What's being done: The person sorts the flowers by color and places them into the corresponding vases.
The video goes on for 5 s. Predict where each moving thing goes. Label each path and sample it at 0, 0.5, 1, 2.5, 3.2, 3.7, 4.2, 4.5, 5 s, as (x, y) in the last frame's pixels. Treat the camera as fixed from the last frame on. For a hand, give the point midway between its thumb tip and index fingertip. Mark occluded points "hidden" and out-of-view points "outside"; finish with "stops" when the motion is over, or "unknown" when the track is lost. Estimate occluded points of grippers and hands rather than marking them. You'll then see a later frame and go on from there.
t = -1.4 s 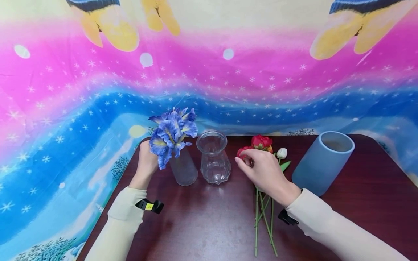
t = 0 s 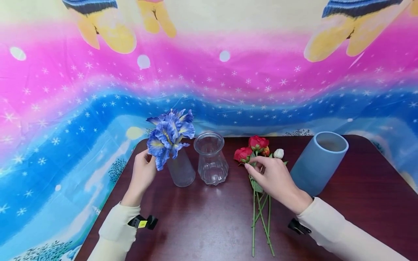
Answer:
left hand: (160, 156) (172, 164) (184, 166) (198, 155) stops
right hand: (249, 167) (252, 168) (256, 173) (261, 185) (260, 191) (257, 197) (256, 203) (259, 202) (260, 202)

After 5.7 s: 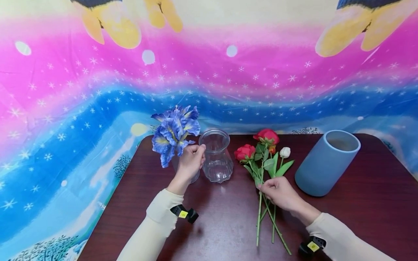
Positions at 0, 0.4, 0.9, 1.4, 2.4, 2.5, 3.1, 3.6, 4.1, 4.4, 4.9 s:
red rose with leafy stem: (263, 173) (265, 165) (279, 152) (304, 144) (330, 145) (329, 144) (319, 135) (308, 128) (294, 121) (283, 118) (260, 113)
right hand: (265, 193) (261, 186) (264, 176) (269, 164) (279, 147) (278, 145) (269, 137) (260, 132) (248, 130) (242, 134) (231, 136)

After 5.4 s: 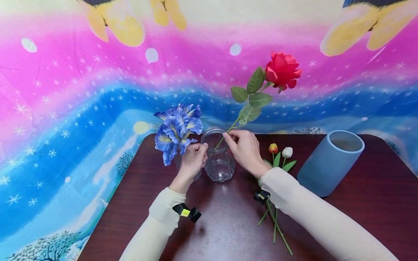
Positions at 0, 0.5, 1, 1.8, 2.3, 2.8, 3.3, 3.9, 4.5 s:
red rose with leafy stem: (246, 109) (231, 109) (225, 108) (221, 117) stops
right hand: (226, 137) (221, 140) (217, 141) (216, 140) (219, 136) (229, 137) (240, 145) (256, 162) (269, 179)

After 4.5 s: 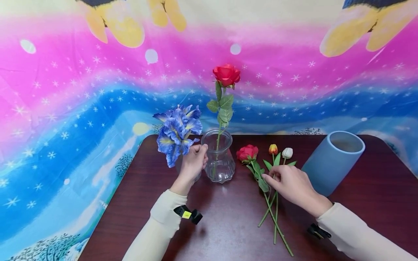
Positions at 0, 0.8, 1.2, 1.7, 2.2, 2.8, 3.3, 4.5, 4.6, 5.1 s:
red rose with leafy stem: (263, 184) (263, 184) (263, 184) (263, 184) (263, 185) (264, 179) (265, 172) (294, 143) (296, 140) (305, 129)
right hand: (269, 180) (275, 191) (273, 204) (273, 210) (275, 208) (274, 202) (272, 197) (279, 169) (280, 166) (281, 153)

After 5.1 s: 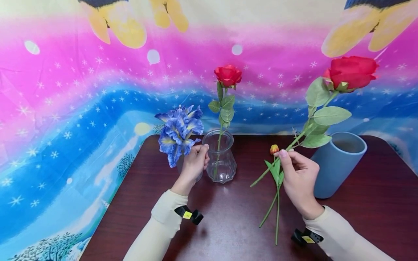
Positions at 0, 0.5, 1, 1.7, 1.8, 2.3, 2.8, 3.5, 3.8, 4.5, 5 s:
red rose with leafy stem: (307, 129) (315, 117) (324, 111) (312, 103) (308, 104) (294, 102) (282, 107) (263, 111) (248, 113) (237, 114) (231, 116)
right hand: (282, 154) (279, 144) (277, 135) (266, 124) (264, 123) (254, 123) (245, 127) (234, 133) (230, 135) (225, 136) (221, 139)

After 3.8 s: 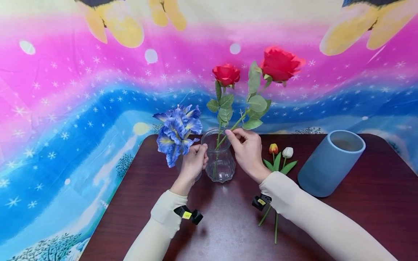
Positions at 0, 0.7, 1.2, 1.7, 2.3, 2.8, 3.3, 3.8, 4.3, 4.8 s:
red rose with leafy stem: (247, 112) (235, 114) (229, 116) (229, 117) (227, 117) (234, 128) stops
right hand: (229, 134) (223, 136) (220, 138) (220, 141) (220, 144) (217, 145) (217, 145) (219, 148) (222, 149) (228, 151)

